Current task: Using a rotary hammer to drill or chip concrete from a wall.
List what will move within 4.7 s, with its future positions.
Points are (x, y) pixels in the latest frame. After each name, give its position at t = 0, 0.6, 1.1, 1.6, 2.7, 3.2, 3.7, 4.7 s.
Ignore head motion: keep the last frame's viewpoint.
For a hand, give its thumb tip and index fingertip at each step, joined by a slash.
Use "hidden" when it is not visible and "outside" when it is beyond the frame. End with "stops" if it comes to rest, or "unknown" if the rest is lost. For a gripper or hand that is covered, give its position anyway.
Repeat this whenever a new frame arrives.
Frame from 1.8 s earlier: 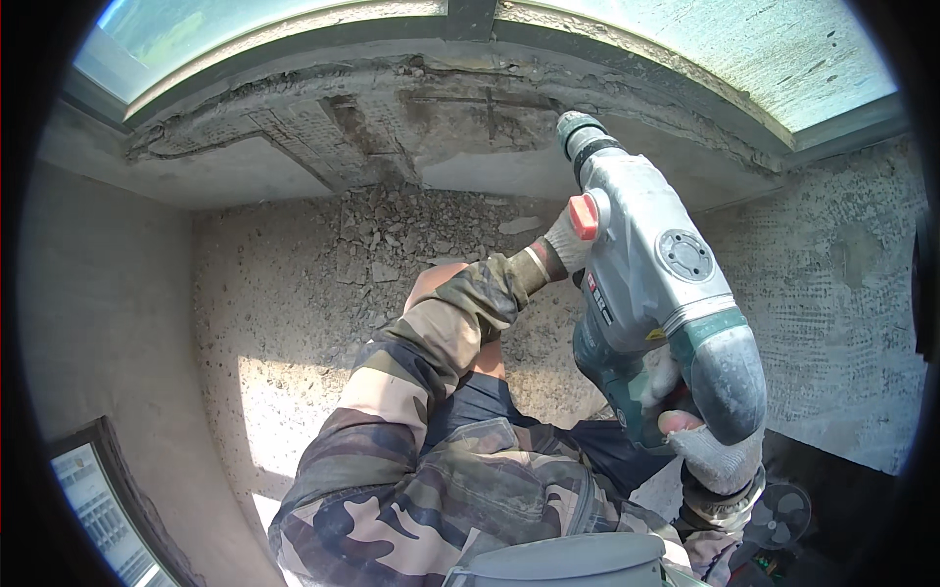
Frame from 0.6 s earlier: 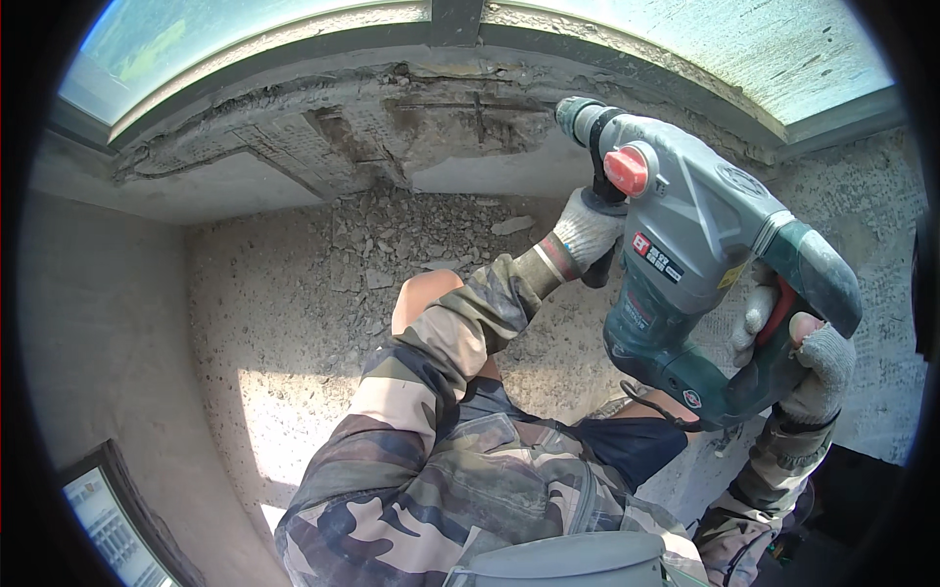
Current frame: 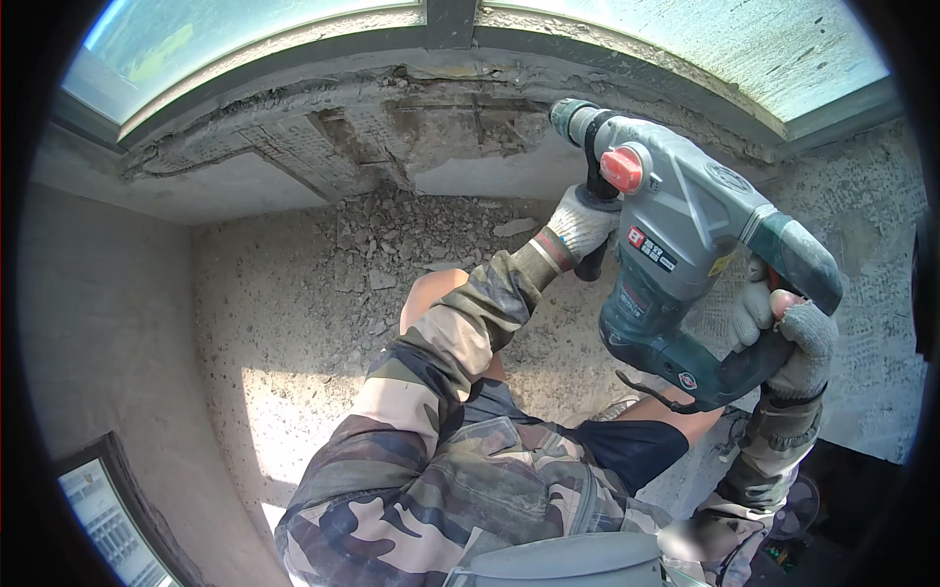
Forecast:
grey and teal rotary hammer: (679, 239) (638, 317) (574, 308) (570, 300) (584, 290) (530, 298) (532, 291) (577, 296)
left hand: (630, 207)/(620, 213) (598, 239)/(623, 233) (585, 253)/(612, 238) (576, 242)/(597, 232) (555, 236)/(548, 228) (497, 236)/(490, 228) (494, 224)/(485, 220) (533, 239)/(521, 237)
right hand: (790, 314)/(752, 262) (643, 461)/(666, 417) (548, 418)/(560, 393) (548, 407)/(559, 378) (598, 383)/(609, 357) (528, 387)/(527, 377) (529, 376)/(536, 350) (612, 390)/(610, 353)

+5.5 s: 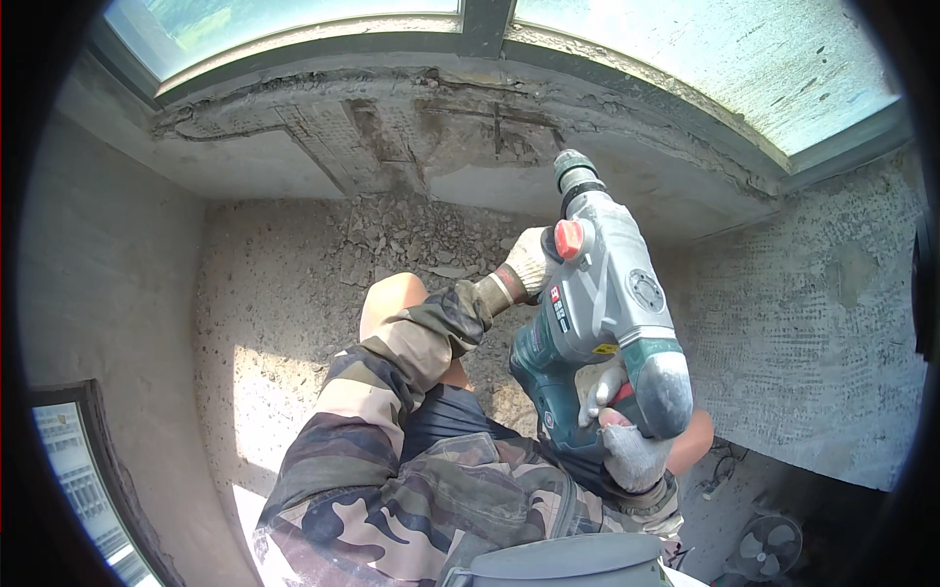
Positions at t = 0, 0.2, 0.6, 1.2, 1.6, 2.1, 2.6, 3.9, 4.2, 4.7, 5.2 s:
grey and teal rotary hammer: (605, 296) (600, 282) (619, 259) (600, 255) (571, 304) (531, 281) (576, 282) (611, 261) (616, 261) (622, 254) (635, 246)
left hand: (579, 264)/(575, 246) (572, 243)/(577, 234) (599, 219)/(611, 210) (590, 210)/(606, 204) (572, 256)/(613, 247) (511, 246)/(578, 250) (553, 235)/(583, 235) (587, 217)/(605, 216) (593, 233)/(605, 223) (598, 223)/(604, 225) (604, 259)/(609, 238)
right hand: (597, 412)/(610, 378) (595, 397)/(604, 381) (654, 359)/(666, 293) (583, 359)/(598, 300) (523, 441)/(552, 384) (468, 423)/(487, 359) (541, 424)/(547, 366) (630, 349)/(632, 276) (644, 358)/(639, 276) (711, 331)/(683, 305) (717, 310)/(714, 284)

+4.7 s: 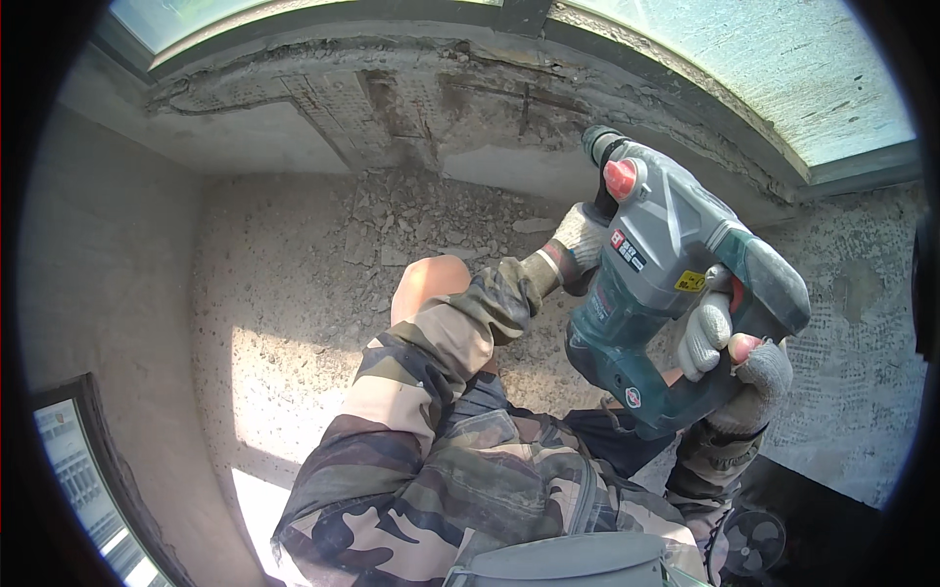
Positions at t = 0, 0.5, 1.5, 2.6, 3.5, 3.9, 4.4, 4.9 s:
grey and teal rotary hammer: (658, 257) (667, 248) (633, 297) (622, 276) (658, 269) (650, 271) (626, 278) (615, 286)
left hand: (628, 218)/(632, 219) (629, 254)/(635, 233) (611, 248)/(609, 235) (603, 232)/(600, 217) (621, 237)/(622, 222) (617, 227)/(616, 222) (607, 242)/(601, 222) (593, 231)/(591, 221)
right hand: (750, 354)/(723, 323) (749, 328)/(745, 299) (641, 421)/(657, 362) (637, 384)/(644, 345) (720, 342)/(709, 296) (708, 352)/(696, 310) (646, 386)/(651, 357) (612, 394)/(622, 358)

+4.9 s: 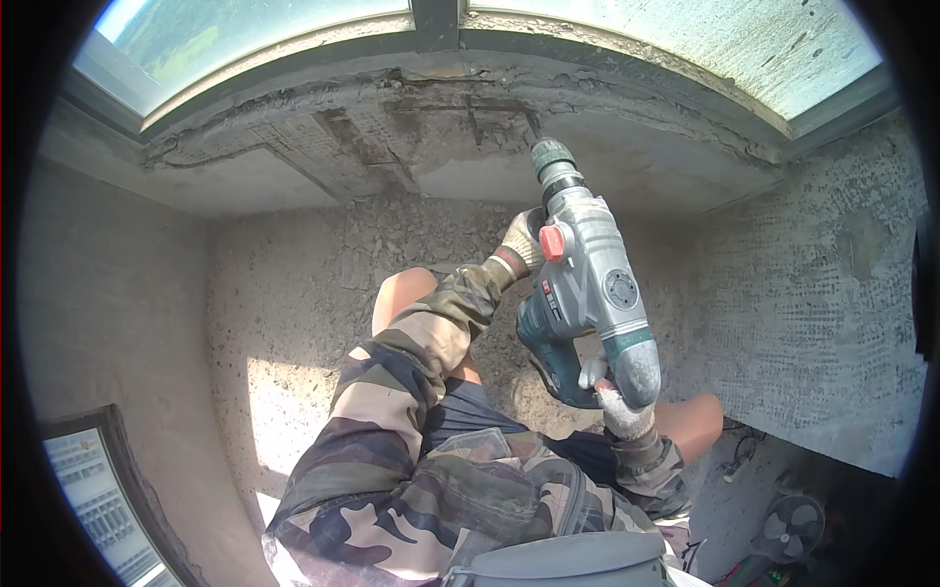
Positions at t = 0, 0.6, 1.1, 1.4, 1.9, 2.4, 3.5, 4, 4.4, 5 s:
grey and teal rotary hammer: (587, 279) (591, 303) (576, 277) (582, 283) (594, 277) (636, 282) (622, 276) (593, 270) (549, 278) (547, 278)
left hand: (563, 227)/(562, 218) (553, 229)/(568, 228) (568, 228)/(573, 214) (567, 233)/(568, 220) (565, 222)/(568, 207) (604, 239)/(595, 225) (574, 232)/(563, 234) (562, 229)/(543, 220) (526, 229)/(510, 222) (514, 223)/(503, 217)
right hand: (593, 389)/(600, 351) (582, 436)/(584, 409) (518, 422)/(542, 385) (547, 417)/(560, 384) (589, 415)/(597, 360) (682, 418)/(681, 346) (681, 345)/(674, 316) (638, 345)/(636, 315) (563, 371)/(569, 343) (560, 365)/(565, 336)

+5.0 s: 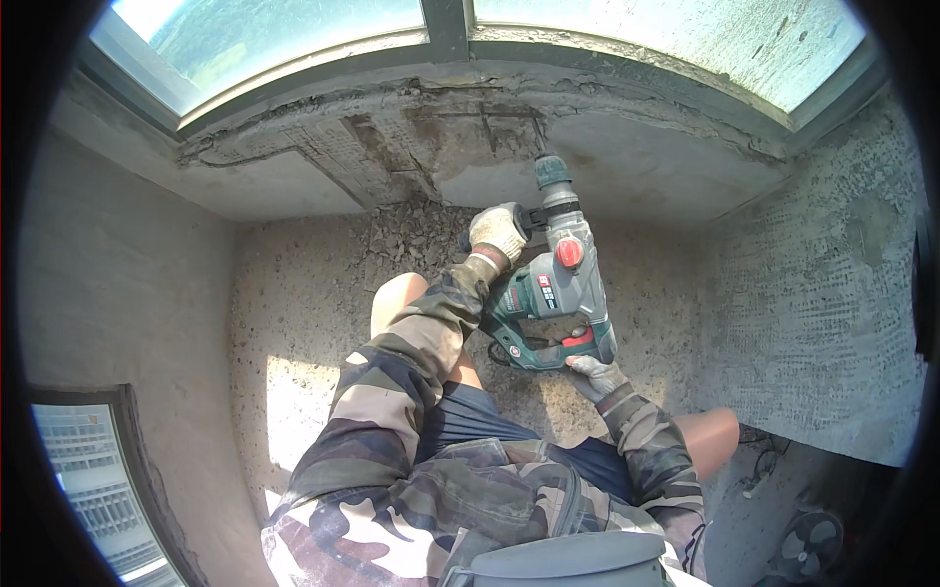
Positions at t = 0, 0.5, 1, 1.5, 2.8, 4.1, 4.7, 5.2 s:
grey and teal rotary hammer: (561, 279) (607, 268) (612, 252) (583, 252) (573, 263) (577, 251) (564, 232) (573, 264)
left hand: (529, 225)/(519, 221) (560, 228)/(544, 223) (560, 223)/(544, 220) (526, 218)/(506, 220) (523, 224)/(511, 218) (514, 219)/(499, 219) (511, 209)/(495, 209) (530, 235)/(509, 230)
right hand: (574, 364)/(579, 337) (645, 333)/(642, 308) (668, 305)/(659, 290) (636, 316)/(631, 293) (616, 338)/(613, 315) (629, 311)/(622, 287) (632, 280)/(622, 256) (633, 337)/(625, 311)

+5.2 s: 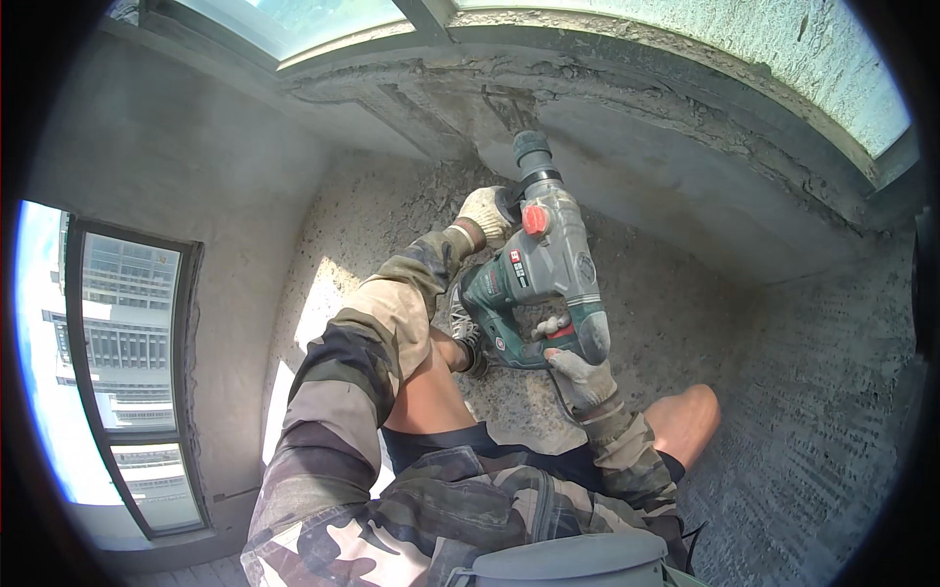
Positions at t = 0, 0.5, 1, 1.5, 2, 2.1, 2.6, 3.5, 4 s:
grey and teal rotary hammer: (545, 257) (534, 252) (550, 250) (545, 243) (561, 241) (561, 240) (566, 235) (561, 246) (556, 233)
left hand: (528, 217)/(515, 206) (516, 216)/(504, 201) (535, 212)/(525, 204) (527, 197)/(519, 197) (537, 202)/(525, 198) (535, 201)/(523, 198) (534, 197)/(519, 198) (529, 202)/(517, 199) (520, 195)/(509, 193)
right hand: (555, 355)/(564, 325) (540, 347)/(548, 321) (551, 361)/(560, 330) (548, 345)/(559, 317) (579, 339)/(587, 309) (576, 338)/(585, 309) (582, 329)/(592, 299) (574, 334)/(584, 306) (586, 315)/(593, 285)

